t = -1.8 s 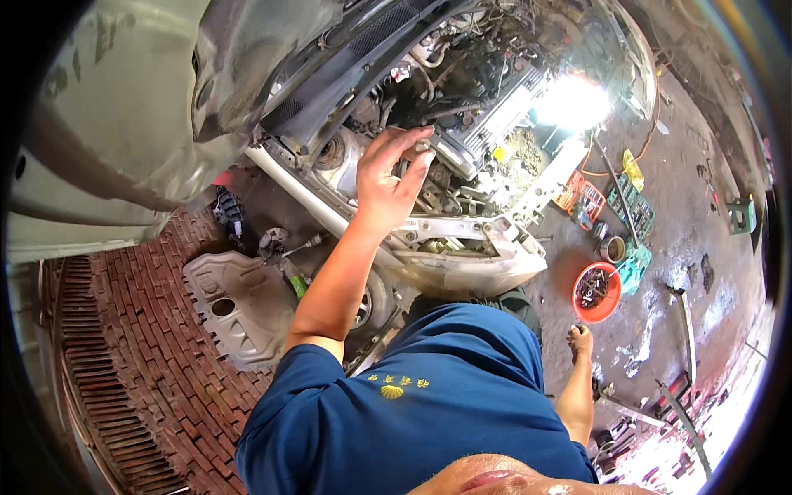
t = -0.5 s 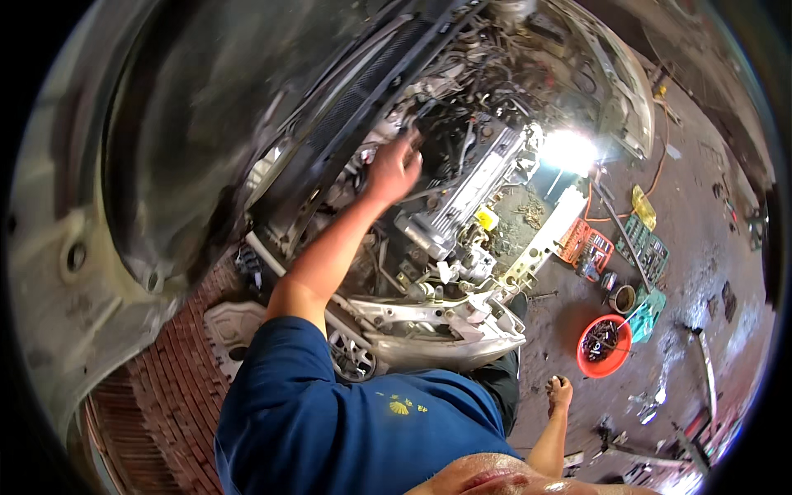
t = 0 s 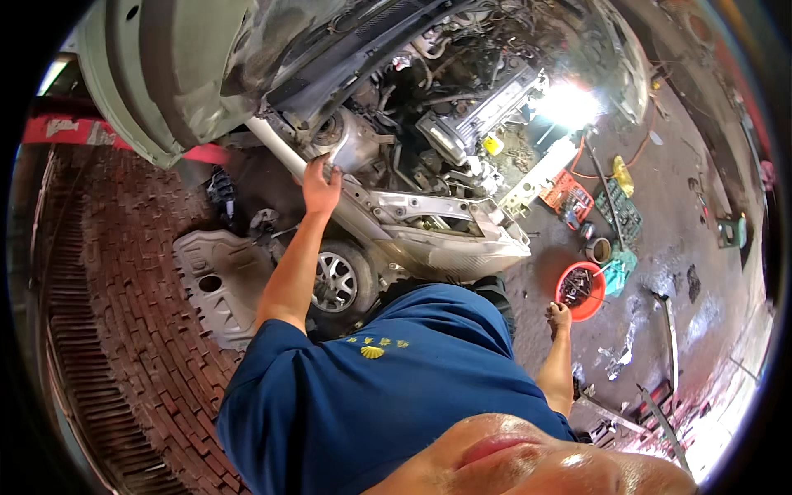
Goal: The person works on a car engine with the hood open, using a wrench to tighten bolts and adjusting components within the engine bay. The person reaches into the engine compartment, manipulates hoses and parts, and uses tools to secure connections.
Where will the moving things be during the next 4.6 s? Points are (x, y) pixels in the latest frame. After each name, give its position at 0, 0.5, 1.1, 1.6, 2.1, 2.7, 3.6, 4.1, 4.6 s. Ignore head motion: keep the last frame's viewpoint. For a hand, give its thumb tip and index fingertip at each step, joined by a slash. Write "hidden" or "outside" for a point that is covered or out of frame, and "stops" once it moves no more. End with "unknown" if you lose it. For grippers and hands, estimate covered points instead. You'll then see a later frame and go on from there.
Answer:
small metal bolt: (329, 165) (358, 193) (373, 204) (438, 278) (497, 348) (531, 329) (562, 311) (568, 311) (580, 294)
small dark metal fastener: (556, 307) (541, 346) (535, 382) (527, 408) (575, 373) (556, 333) (533, 291) hidden hidden
left hand: (334, 169)/(327, 155) (364, 195)/(361, 180) (380, 207)/(379, 196) (439, 251)/(448, 241) (497, 353)/(501, 341) (550, 326)/(550, 319) (563, 311)/(562, 306) (570, 312)/(568, 307) (581, 295)/(578, 291)
right hand: (548, 306)/(548, 307) (537, 341)/(536, 341) (529, 379)/(532, 379) (524, 404)/(525, 407) (572, 371)/(571, 372) (554, 334)/(554, 332) (532, 292)/(533, 293) (600, 258)/(595, 259) (608, 255)/(609, 256)

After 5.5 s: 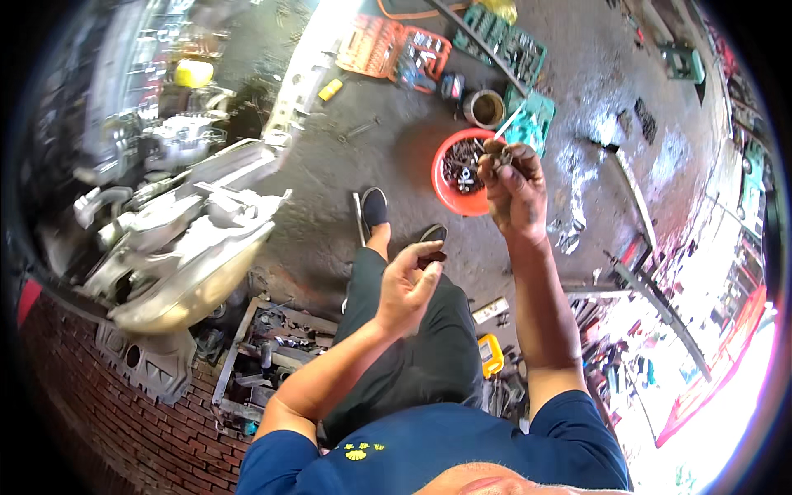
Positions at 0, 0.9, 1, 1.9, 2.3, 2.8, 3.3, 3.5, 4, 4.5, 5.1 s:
small metal bolt: (432, 257) (186, 443) (182, 439) (137, 345) (85, 306) hidden hidden hidden hidden hidden hidden
small dark metal fastener: (501, 158) (181, 434) (171, 423) (98, 285) (80, 294) hidden hidden hidden hidden hidden hidden
left hand: (437, 267)/(440, 246) (186, 452)/(169, 418) (183, 455)/(170, 421) (139, 355)/(138, 336) (84, 314)/(87, 299) (91, 164)/(94, 162) (110, 147)/(113, 143) (115, 142)/(118, 138) (117, 142)/(121, 139) (116, 137)/(122, 133) (115, 137)/(124, 133)
right hand: (509, 172)/(513, 151) (213, 447)/(169, 435) (207, 442)/(169, 426) (106, 295)/(95, 275) (94, 302)/(79, 288) (50, 144)/(52, 137) unknown

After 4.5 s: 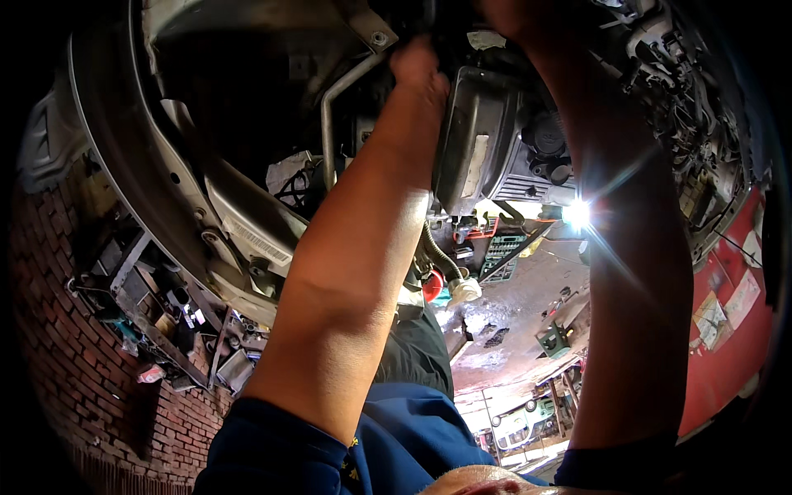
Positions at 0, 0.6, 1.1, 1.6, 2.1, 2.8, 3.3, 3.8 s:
left hand: (427, 28)/(426, 26) (420, 13)/(418, 18) (421, 20)/(423, 18) (424, 19)/(425, 22) (413, 4)/(408, 13) (416, 8)/(420, 19) (418, 24)/(417, 24) (419, 28)/(420, 27)
right hand: outside outside outside outside outside outside outside (455, 6)/outside

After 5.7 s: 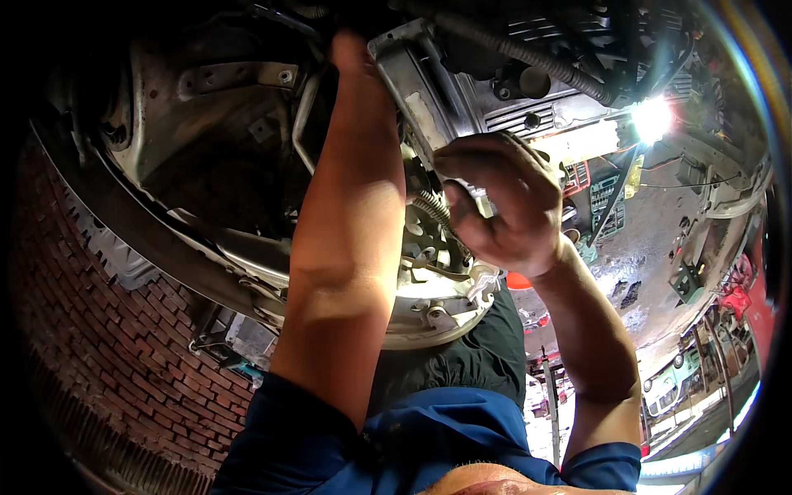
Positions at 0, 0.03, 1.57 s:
small dark metal fastener: (443, 179) (417, 180) (381, 157)
right hand: (448, 181)/(445, 167) (435, 182)/(434, 169) (391, 157)/(382, 137)

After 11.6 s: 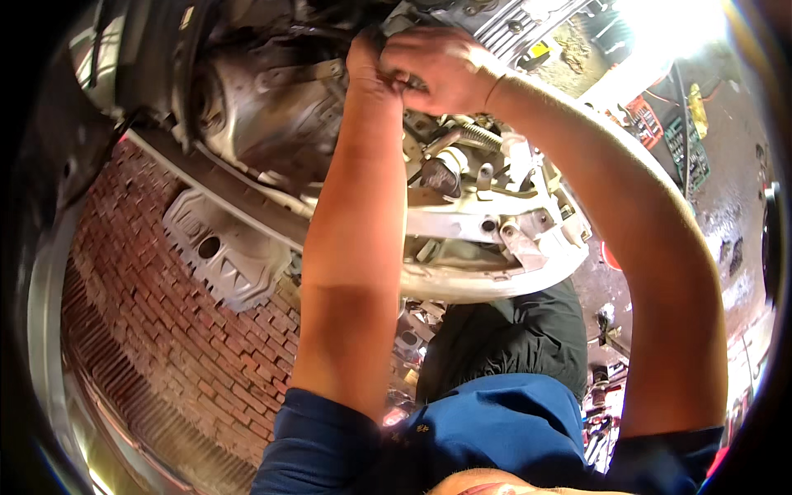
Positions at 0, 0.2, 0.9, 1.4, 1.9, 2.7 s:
small dark metal fastener: (406, 82) (414, 55) (340, 239) (343, 163) (363, 55) hidden
left hand: (368, 26)/(390, 21) (322, 81)/(337, 64) (283, 373)/(282, 361) (253, 242)/(244, 217) outside outside
right hand: (406, 88)/(398, 68) (408, 72)/(413, 61) (326, 243)/(325, 223) (333, 181)/(333, 158) (355, 60)/(361, 55) (323, 9)/(331, 11)

